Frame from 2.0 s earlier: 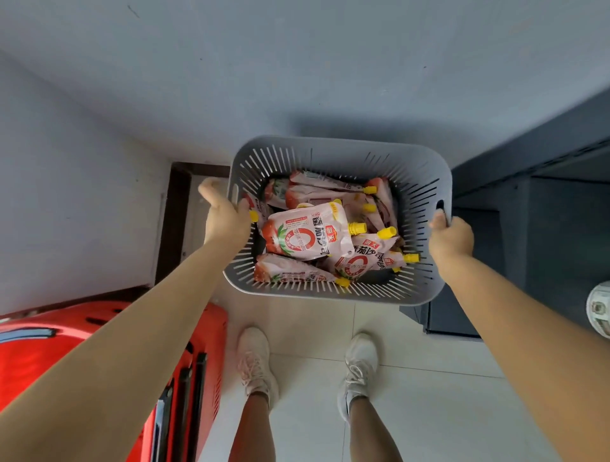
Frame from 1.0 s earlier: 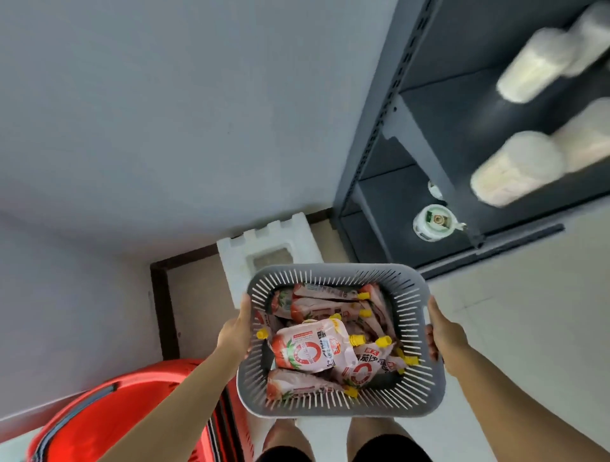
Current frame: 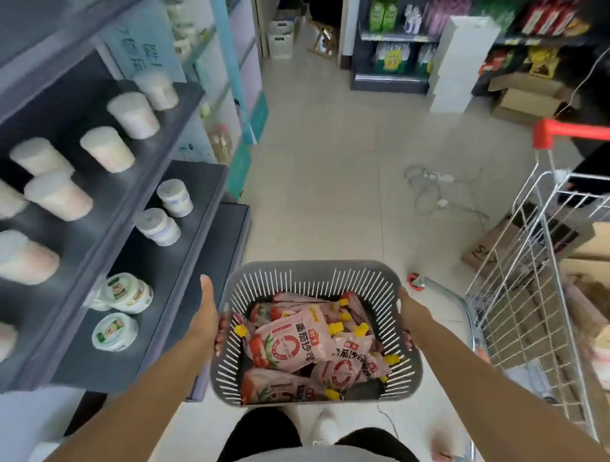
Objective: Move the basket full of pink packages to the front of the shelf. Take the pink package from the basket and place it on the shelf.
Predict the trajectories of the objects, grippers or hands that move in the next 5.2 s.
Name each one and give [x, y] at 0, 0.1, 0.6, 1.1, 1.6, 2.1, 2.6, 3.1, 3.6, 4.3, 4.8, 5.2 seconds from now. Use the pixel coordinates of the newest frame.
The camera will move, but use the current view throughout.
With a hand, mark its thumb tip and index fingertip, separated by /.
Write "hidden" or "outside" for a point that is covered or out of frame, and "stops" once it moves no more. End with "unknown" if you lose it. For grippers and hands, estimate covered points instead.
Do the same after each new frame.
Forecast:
gray slotted plastic basket: [315, 333] [331, 297] [373, 144] [407, 67] [425, 21] outside outside outside outside outside outside outside
pink ketchup pouch with yellow cap: [343, 363] [343, 363] [343, 363] [343, 363] [343, 363] [343, 363] [343, 363] [343, 363] [343, 363] [343, 363] outside outside
left hand: [209, 272]/[224, 323] [236, 232]/[244, 280] [324, 90]/[318, 110] [365, 34]/[362, 48] outside/[389, 5] outside outside outside outside outside outside outside
right hand: [398, 284]/[395, 310] [411, 260]/[404, 284] [447, 129]/[436, 152] [463, 49]/[461, 65] [472, 5]/[471, 13] outside outside outside outside outside outside outside

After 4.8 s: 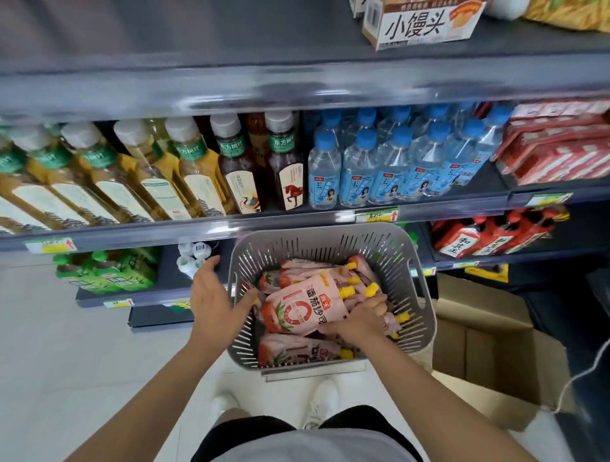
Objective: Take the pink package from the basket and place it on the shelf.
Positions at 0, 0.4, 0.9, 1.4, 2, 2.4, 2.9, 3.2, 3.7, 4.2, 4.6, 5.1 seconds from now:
pink ketchup pouch with yellow cap: [303, 306] [303, 306] [315, 301] [317, 301] [287, 252] [65, 232] outside outside outside outside outside outside
pink ketchup pouch with yellow cap: [360, 310] [355, 303] [377, 275] [368, 308] [370, 283] [185, 272] outside hidden outside outside outside outside
left hand: [262, 284]/[218, 262] [266, 293]/[239, 259] [318, 318]/[312, 275] [315, 332]/[315, 271] [297, 282]/[268, 217] [102, 259]/outside outside outside outside outside outside outside
right hand: [316, 327]/[382, 294] [320, 325]/[376, 286] [358, 294]/[393, 237] [344, 322]/[393, 273] [347, 284]/[403, 235] [211, 264]/[260, 169] outside outside outside outside outside outside

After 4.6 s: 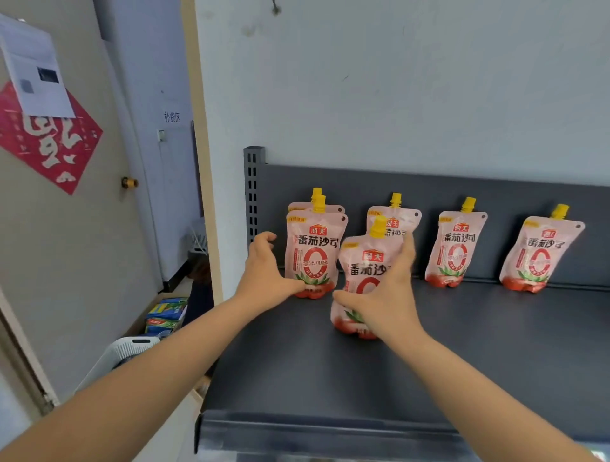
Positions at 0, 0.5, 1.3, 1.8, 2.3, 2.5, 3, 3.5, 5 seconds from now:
pink ketchup pouch with yellow cap: [314, 253] [307, 236] stops
pink ketchup pouch with yellow cap: [367, 284] [321, 269] [311, 257] stops
left hand: [312, 281]/[275, 234] [297, 283]/[271, 237] [590, 452]/[495, 303] outside outside outside outside outside outside
right hand: [334, 295]/[403, 226] [286, 275]/[360, 222] outside outside outside outside outside outside outside

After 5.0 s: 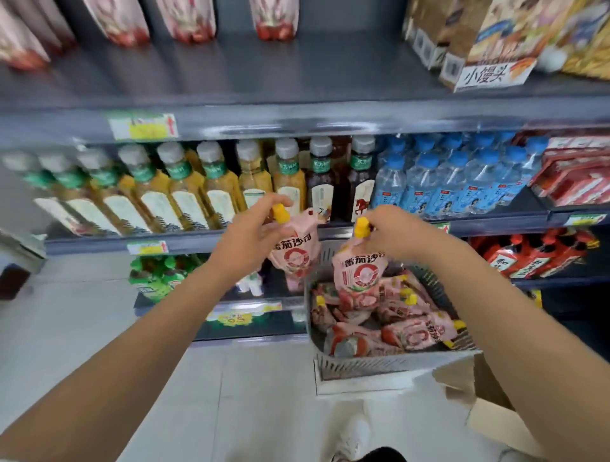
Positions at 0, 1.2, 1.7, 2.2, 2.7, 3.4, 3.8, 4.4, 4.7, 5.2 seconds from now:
pink ketchup pouch with yellow cap: [295, 248] outside outside outside outside outside outside outside outside outside
pink ketchup pouch with yellow cap: [359, 275] outside outside outside outside stops
left hand: [294, 229]/[295, 207] outside outside outside outside outside outside outside outside outside
right hand: [352, 249]/[369, 243] outside outside outside outside [15, 11]/[10, 1] [17, 11]/[19, 4] [19, 42]/[19, 32] [26, 60]/[20, 52] [3, 55]/outside

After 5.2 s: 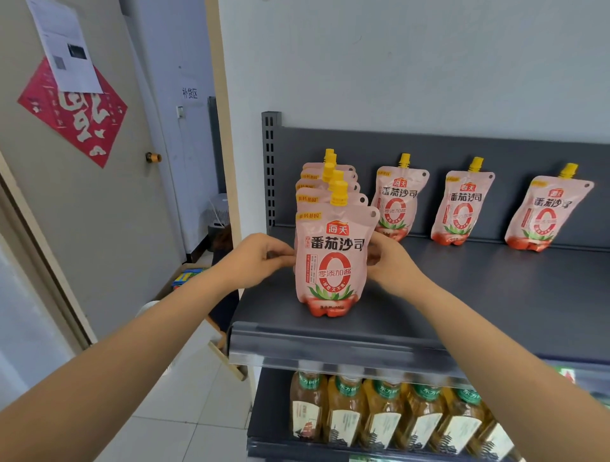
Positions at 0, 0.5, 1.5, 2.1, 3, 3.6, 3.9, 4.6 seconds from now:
pink ketchup pouch with yellow cap: [333, 261] [333, 261] [333, 261] [333, 261] [333, 261] [328, 262] [328, 262] [338, 288]
left hand: [294, 257]/[304, 255] [298, 247]/[309, 238] [300, 250]/[309, 240] [298, 247]/[307, 241] [287, 272]/[288, 268] [295, 297]/[291, 296] [301, 297]/[290, 294] outside/[435, 388]
right hand: [350, 267]/[346, 243] [356, 256]/[350, 247] [346, 267]/[343, 246] [360, 262]/[372, 269] [369, 287]/[362, 279] [350, 303]/[357, 303] [350, 300]/[355, 300] outside

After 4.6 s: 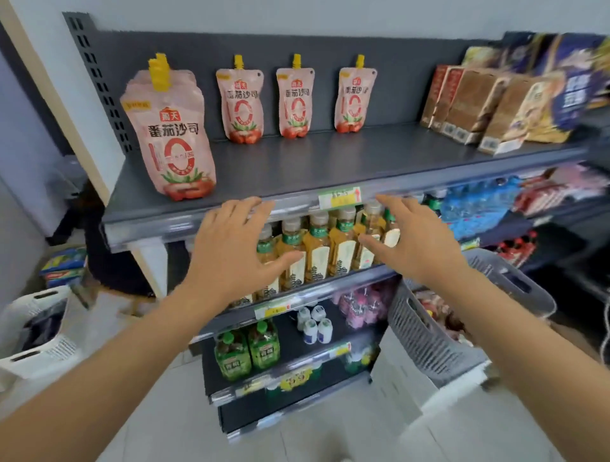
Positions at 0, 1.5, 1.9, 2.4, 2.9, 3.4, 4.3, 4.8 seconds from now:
pink ketchup pouch with yellow cap: hidden [452, 299] [448, 293] [437, 303] [443, 306] [445, 305] [454, 291] [446, 276]
pink ketchup pouch with yellow cap: hidden [472, 304] [467, 303] [469, 302] [492, 277] [487, 311] [489, 299] [505, 268]
left hand: [300, 249]/[270, 206] [439, 296]/[442, 300] [431, 287]/[434, 291] [418, 295]/[416, 298] [428, 301]/[420, 294] [455, 316]/[431, 284] [469, 316]/[437, 273] [470, 304]/[423, 254]
right hand: [360, 234]/[379, 191] [463, 310]/[488, 300] [455, 306]/[486, 299] [455, 306]/[479, 299] [478, 277]/[504, 270] [473, 316]/[507, 299] [474, 307]/[508, 287] [479, 275]/[524, 248]

